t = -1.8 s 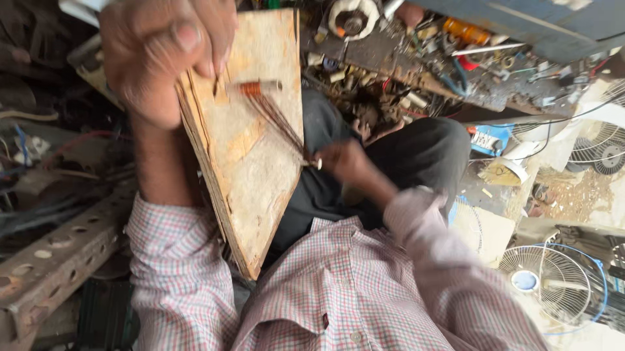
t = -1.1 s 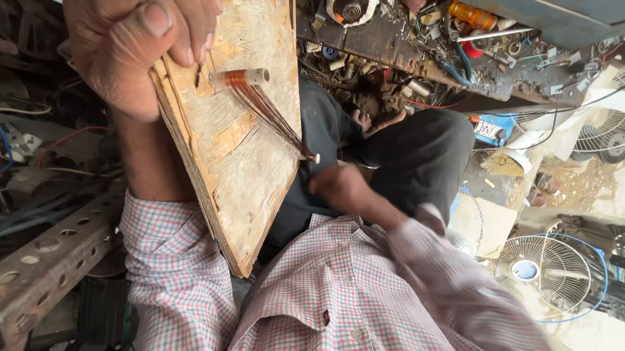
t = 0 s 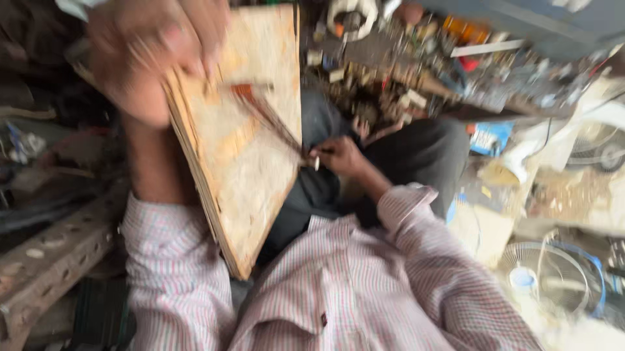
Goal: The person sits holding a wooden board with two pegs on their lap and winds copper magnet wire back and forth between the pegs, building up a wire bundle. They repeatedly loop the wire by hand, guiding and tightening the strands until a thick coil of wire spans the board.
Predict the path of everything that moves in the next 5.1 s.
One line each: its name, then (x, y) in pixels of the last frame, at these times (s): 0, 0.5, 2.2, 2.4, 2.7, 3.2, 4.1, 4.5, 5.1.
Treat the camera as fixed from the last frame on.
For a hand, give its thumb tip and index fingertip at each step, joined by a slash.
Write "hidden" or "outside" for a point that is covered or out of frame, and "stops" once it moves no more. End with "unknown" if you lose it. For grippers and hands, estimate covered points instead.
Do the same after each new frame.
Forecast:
wooden board with two pegs: (242, 138) (252, 147) (266, 155) (269, 147) (273, 135) (280, 115) (267, 139) (262, 135) (259, 139)
copper wire coil: (270, 120) (279, 123) hidden (249, 116) (243, 109) (245, 109) (289, 118) (285, 115) (285, 113)
left hand: (171, 28)/(190, 65) (197, 34)/(210, 71) (219, 31)/(224, 64) unknown
right hand: (307, 146)/(308, 142) (303, 91)/(304, 84) (289, 146)/(279, 126) (297, 86)/(303, 74) (274, 196)/(274, 191) (304, 144)/(302, 137) (305, 194)/(315, 193) (317, 143)/(325, 142) (316, 128)/(315, 126)

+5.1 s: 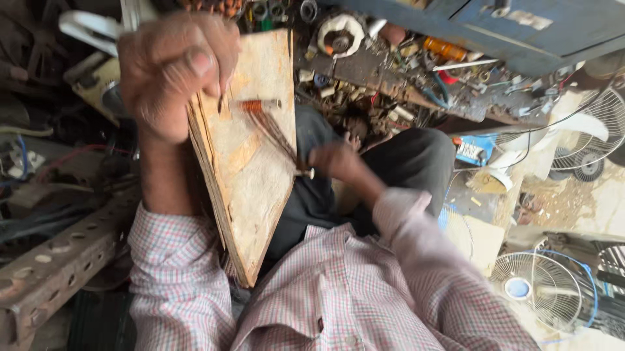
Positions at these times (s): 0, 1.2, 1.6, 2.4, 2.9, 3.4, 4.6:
wooden board with two pegs: (246, 156) (260, 157) (261, 152) (258, 154) (252, 146) (246, 145) (265, 154)
copper wire coil: (273, 134) (276, 134) (281, 121) (283, 132) (276, 129) (274, 132) (282, 129)
left hand: (200, 55)/(206, 89) (223, 60)/(221, 93) (231, 53)/(230, 85) (220, 50)/(224, 80) (208, 42)/(219, 69) (203, 41)/(209, 78) (238, 57)/(233, 89)
right hand: (304, 147)/(303, 145) (303, 115)/(302, 114) (313, 186)/(297, 169) (295, 74)/(300, 70) (299, 223)/(300, 218) (313, 181)/(310, 179) (306, 112)/(312, 112)

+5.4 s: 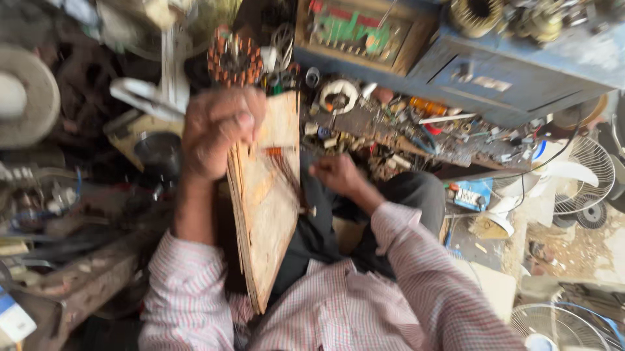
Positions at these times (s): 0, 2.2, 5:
wooden board with two pegs: (264, 195) (265, 188) (257, 173)
copper wire coil: (288, 177) (299, 170) (281, 160)
left hand: (250, 115)/(242, 139) (255, 111)/(258, 136) (238, 98)/(241, 116)
right hand: (303, 166)/(305, 165) (307, 191)/(313, 192) (312, 255)/(310, 254)

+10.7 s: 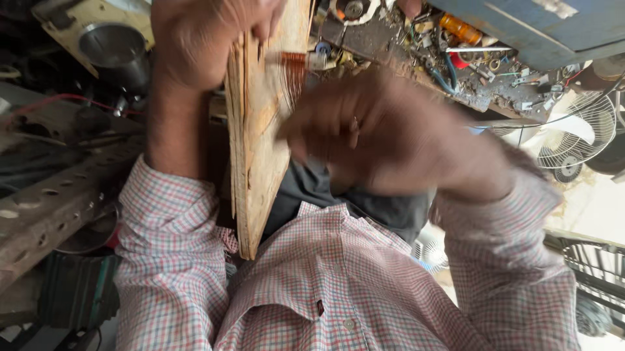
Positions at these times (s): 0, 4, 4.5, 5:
copper wire coil: (294, 80) (301, 93) (287, 93) (283, 96)
left hand: outside/(256, 30) (271, 0)/(264, 41) outside/(243, 30) outside/(238, 23)
right hand: (311, 136)/(299, 140) (324, 134)/(325, 141) (305, 171)/(308, 167) (315, 106)/(312, 108)

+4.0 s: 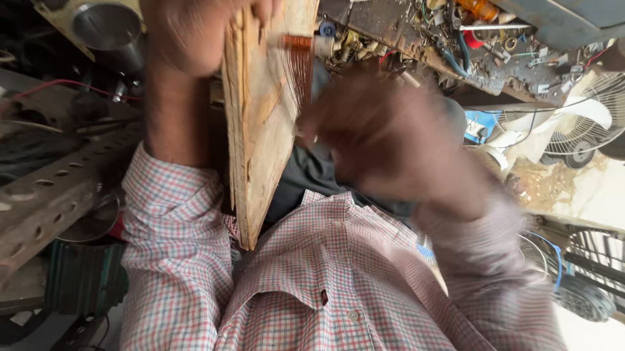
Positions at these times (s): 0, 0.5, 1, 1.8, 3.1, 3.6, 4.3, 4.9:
wooden board with two pegs: (264, 107) (252, 96) (256, 99) (244, 96) (252, 95) (264, 102) (269, 103) (275, 92)
copper wire coil: (300, 76) (289, 76) (284, 80) (280, 77) (287, 79) (289, 82) (285, 83) (269, 85)
left hand: outside/(258, 19) outside/(235, 7) outside outside/(221, 9) outside/(225, 3) outside/(234, 11) outside/(231, 15) outside/(221, 14)
right hand: (325, 120)/(326, 127) (307, 157)/(310, 154) (317, 89)/(315, 92) (309, 127)/(313, 129) (305, 127)/(306, 126) (323, 56)/(329, 60) (299, 96)/(305, 91) (306, 45)/(316, 47)

